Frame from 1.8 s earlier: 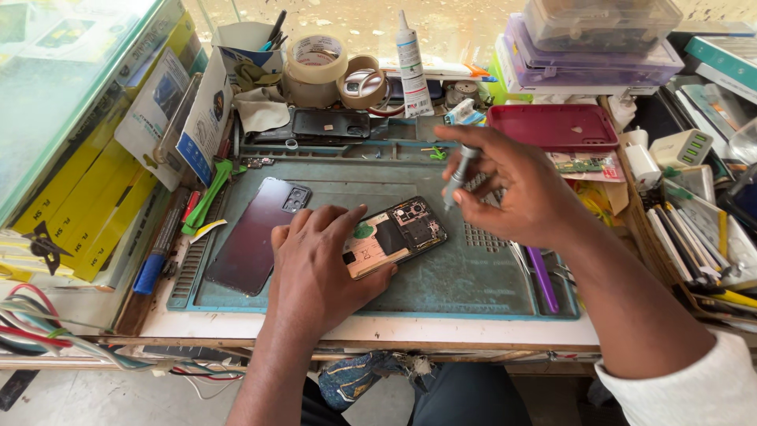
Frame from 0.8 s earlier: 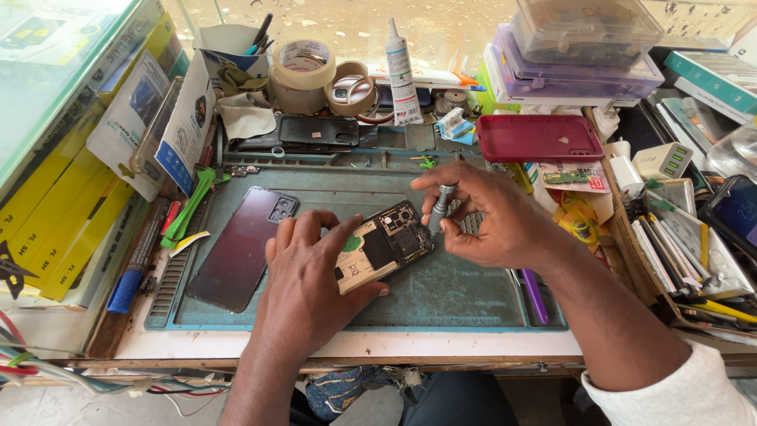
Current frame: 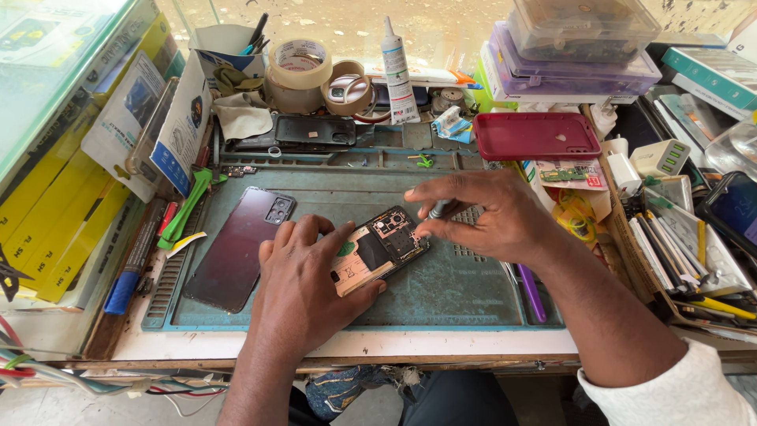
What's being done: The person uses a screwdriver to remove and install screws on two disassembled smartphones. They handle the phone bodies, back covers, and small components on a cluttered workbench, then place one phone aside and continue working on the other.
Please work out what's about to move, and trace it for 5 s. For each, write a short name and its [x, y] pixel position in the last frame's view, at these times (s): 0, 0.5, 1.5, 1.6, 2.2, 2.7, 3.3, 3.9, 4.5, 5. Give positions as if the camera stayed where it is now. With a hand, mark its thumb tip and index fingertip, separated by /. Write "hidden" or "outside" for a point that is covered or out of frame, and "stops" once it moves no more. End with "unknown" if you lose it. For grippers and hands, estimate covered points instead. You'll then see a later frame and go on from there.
dark glossy phone back cover: [239, 248] [239, 248] [239, 248] [239, 248] [239, 248] [239, 251] [299, 232] [335, 195] stops
left hand: [375, 292]/[352, 222] [376, 291]/[354, 222] [373, 294]/[350, 225] [376, 292]/[352, 226] [314, 257]/[297, 211] [241, 293]/[187, 271] [275, 281]/[247, 235] [291, 208]/[311, 174] [324, 202]/[339, 173] [334, 187]/[345, 179]
right hand: [424, 234]/[411, 194] [443, 217]/[402, 186] [439, 219]/[405, 185] [441, 215]/[405, 184] [437, 221]/[408, 175] [431, 220]/[405, 169] [433, 222]/[407, 168] [431, 222]/[403, 169] stops

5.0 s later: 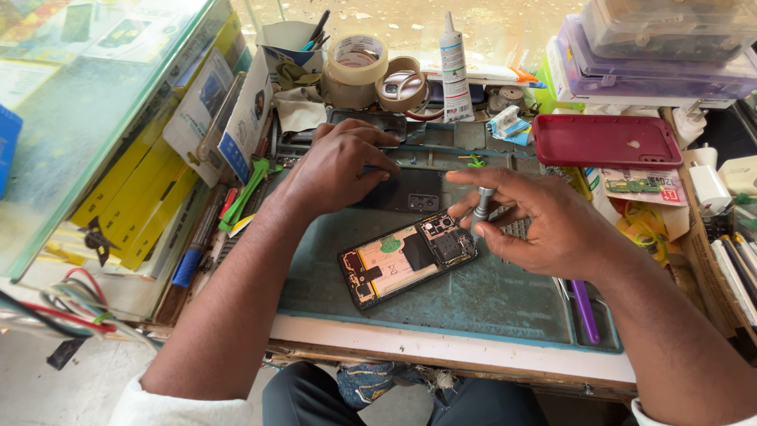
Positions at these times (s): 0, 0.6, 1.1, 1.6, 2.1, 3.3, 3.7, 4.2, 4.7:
small grey precision screwdriver: [480, 213] [483, 218] [487, 207] [488, 210] [486, 212] [457, 164] [458, 161] [479, 180] [476, 182]
left hand: [382, 182]/[394, 175] [359, 161]/[358, 157] [351, 149]/[354, 145] [320, 121]/[329, 114] [351, 118]/[349, 112] [422, 206]/[426, 189] [421, 207]/[420, 194] [394, 192]/[390, 180] [389, 189]/[385, 179]
right hand: [478, 229]/[453, 172] [483, 229]/[457, 184] [483, 229]/[462, 169] [475, 235]/[456, 171] [487, 235]/[460, 167] [449, 179]/[454, 109] [448, 179]/[455, 107] [467, 194]/[460, 134] [459, 199]/[456, 144]

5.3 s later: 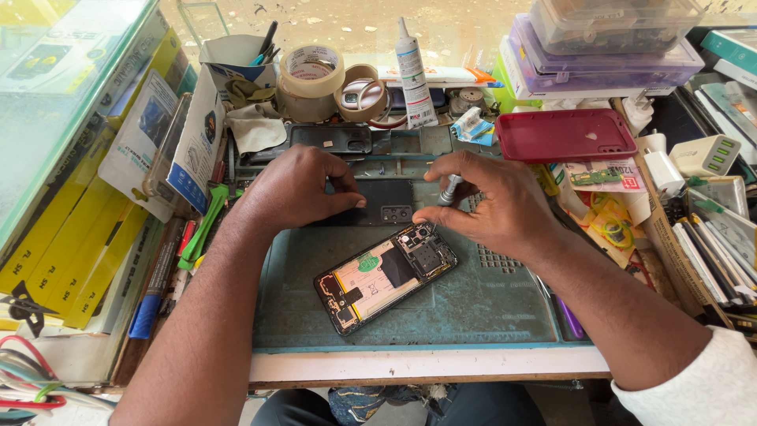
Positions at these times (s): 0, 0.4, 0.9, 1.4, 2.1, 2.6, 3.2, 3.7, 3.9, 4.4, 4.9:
small grey precision screwdriver: [447, 196] [438, 198] [441, 193] [439, 193] [442, 190] [442, 189] [439, 189] [442, 193] [448, 184] [438, 173] [443, 176]
left hand: [357, 206]/[352, 195] [358, 205]/[351, 194] [354, 183]/[349, 176] [348, 185]/[345, 175] [344, 180]/[340, 170] [342, 179]/[339, 169] [339, 177]/[338, 168] [339, 178]/[338, 168] [342, 179]/[340, 169] [393, 220]/[395, 205] [366, 205]/[365, 195]
right hand: [422, 220]/[433, 176] [428, 217]/[415, 180] [436, 208]/[409, 161] [443, 205]/[412, 160] [450, 198]/[413, 158] [448, 198]/[416, 153] [437, 206]/[411, 154] [444, 208]/[415, 153] [446, 200]/[426, 140] [435, 187]/[433, 139] [431, 189]/[428, 135]

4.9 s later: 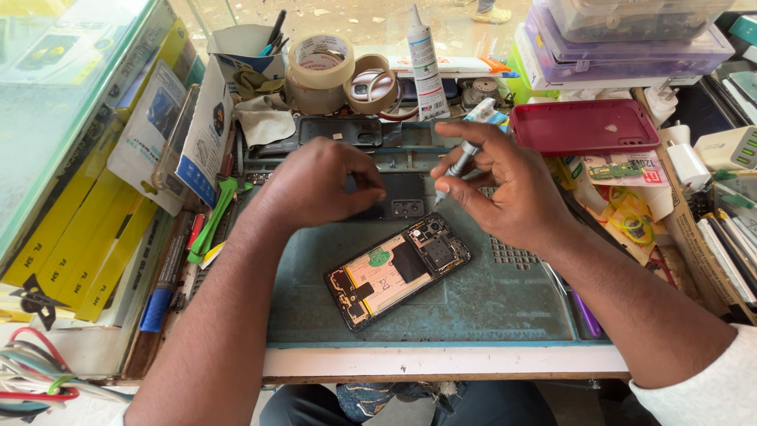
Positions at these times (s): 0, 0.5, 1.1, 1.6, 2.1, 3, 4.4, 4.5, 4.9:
left hand: [376, 199]/[374, 189] [362, 189]/[359, 178] [360, 190]/[358, 178] [356, 189]/[358, 179] [362, 187]/[360, 180] [359, 181]/[361, 171] stops
right hand: [443, 184]/[441, 127] [441, 188]/[434, 137] [438, 194]/[425, 144] [460, 190]/[430, 134] [458, 189]/[429, 136] [466, 185]/[429, 138] [458, 185]/[430, 136] [466, 184]/[428, 140] [436, 195]/[431, 138]

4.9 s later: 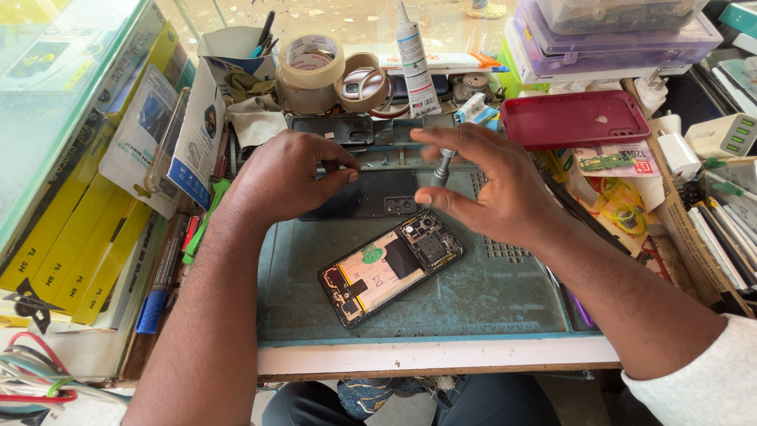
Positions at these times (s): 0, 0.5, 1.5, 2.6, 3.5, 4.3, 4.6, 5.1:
small grey precision screwdriver: [441, 173] [446, 165] [458, 211] [450, 221] stops
left hand: [347, 179]/[352, 168] [362, 189]/[363, 174] [353, 186]/[349, 176] [349, 187]/[343, 175] [348, 190]/[348, 180] [349, 181]/[346, 170] stops
right hand: [425, 192]/[418, 134] [441, 181]/[429, 106] [451, 228]/[431, 180] [438, 249]/[422, 207] [458, 235]/[409, 178] [453, 234]/[407, 194] [454, 231]/[407, 193] [459, 232]/[410, 185]

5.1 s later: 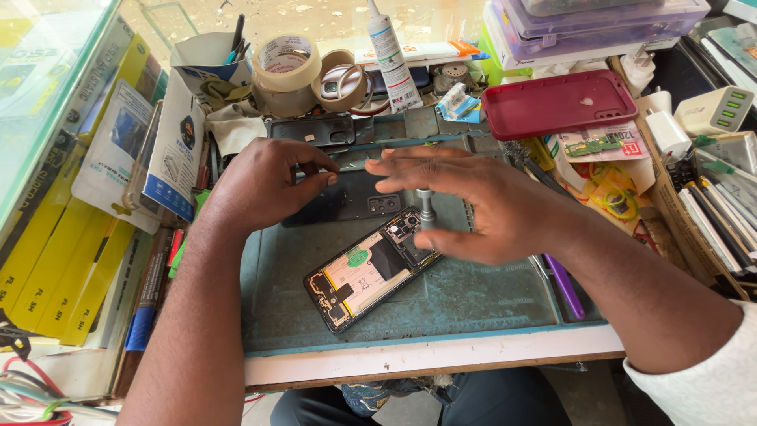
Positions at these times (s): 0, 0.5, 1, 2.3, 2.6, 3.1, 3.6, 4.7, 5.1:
small grey precision screwdriver: [427, 215] [426, 217] [428, 219] [427, 211] [424, 217] [422, 178] [417, 175] [405, 211] [401, 221]
left hand: [326, 183]/[331, 169] [326, 184]/[330, 169] [326, 185]/[331, 170] [326, 184]/[331, 171] [329, 186]/[332, 171] [371, 229]/[376, 198] [376, 225]/[381, 211] [340, 208]/[331, 194] [341, 210]/[333, 197]
right hand: [439, 231]/[383, 187] [445, 230]/[384, 197] [449, 227]/[384, 204] [440, 229]/[380, 172] [437, 234]/[379, 181] [423, 202]/[399, 130] [417, 194]/[401, 124] [402, 232]/[372, 174] [402, 245]/[366, 191]

